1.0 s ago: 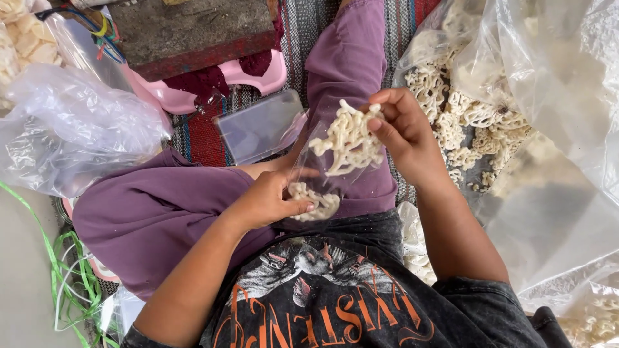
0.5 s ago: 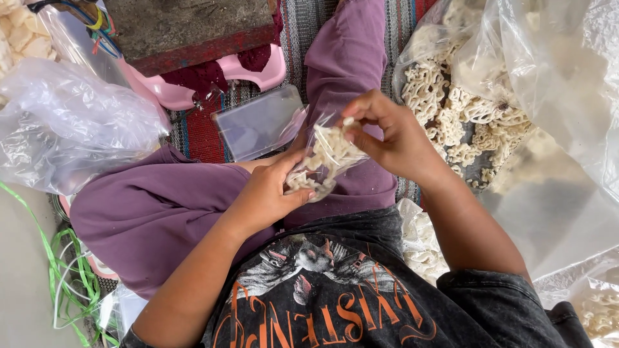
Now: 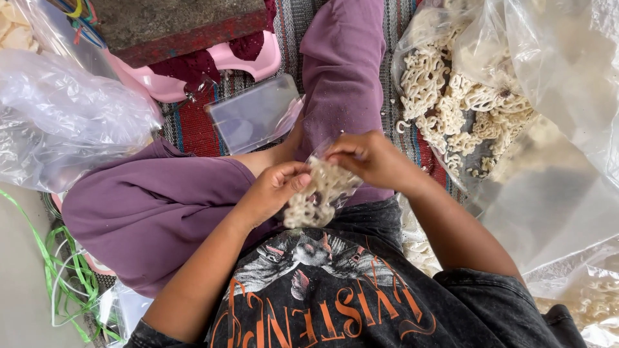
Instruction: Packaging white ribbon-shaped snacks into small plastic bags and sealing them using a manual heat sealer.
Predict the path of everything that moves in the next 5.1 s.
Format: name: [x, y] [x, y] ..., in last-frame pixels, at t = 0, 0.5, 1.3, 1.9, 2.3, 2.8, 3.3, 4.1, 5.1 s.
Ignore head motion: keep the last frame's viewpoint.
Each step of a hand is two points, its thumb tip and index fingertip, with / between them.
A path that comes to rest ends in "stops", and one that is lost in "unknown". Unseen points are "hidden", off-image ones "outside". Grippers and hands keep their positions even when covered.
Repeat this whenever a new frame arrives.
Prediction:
small clear plastic bag of snacks: [317, 191] [329, 199] [322, 163] [316, 152] [301, 139] [285, 140] [315, 138] [293, 124] [276, 125]
large white ribbon snack: [327, 181] [332, 190] [320, 165] [314, 152] [302, 142] [284, 142] [316, 138] [294, 126] [274, 128]
left hand: [310, 177]/[318, 170] [330, 185]/[338, 180] [322, 193]/[323, 169] [319, 182]/[317, 162] [310, 172]/[308, 150] [291, 172]/[286, 155] [321, 168]/[321, 151] [302, 155]/[299, 134] [284, 154]/[280, 135]
right hand: [327, 158]/[321, 160] [337, 177]/[343, 181] [452, 165]/[457, 162] [480, 164]/[475, 161] [481, 163]/[476, 155] [496, 166]/[507, 150] [430, 118]/[442, 92] [496, 145]/[502, 136] [476, 73]/[478, 51]

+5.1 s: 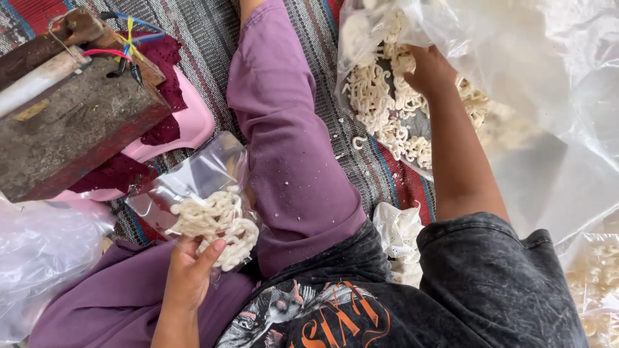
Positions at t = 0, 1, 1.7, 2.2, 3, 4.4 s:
small clear plastic bag of snacks: [208, 211] [220, 202] [235, 215] [228, 258] [209, 282] [260, 244]
large white ribbon snack: [206, 215] [223, 202] [236, 212] [237, 245] [213, 291] [263, 240]
small white ribbon snack piece: hidden hidden [389, 79] [243, 251] [196, 272] hidden
left hand: [222, 241]/[218, 216] [237, 228]/[236, 208] [233, 246]/[218, 210] [231, 272]/[215, 233] [187, 285]/[217, 239] [263, 262]/[248, 226]
right hand: [411, 72]/[407, 49] [388, 58]/[382, 59] [383, 90]/[381, 80] [248, 252]/[226, 247] [240, 221]/[236, 193] [356, 166]/[356, 149]

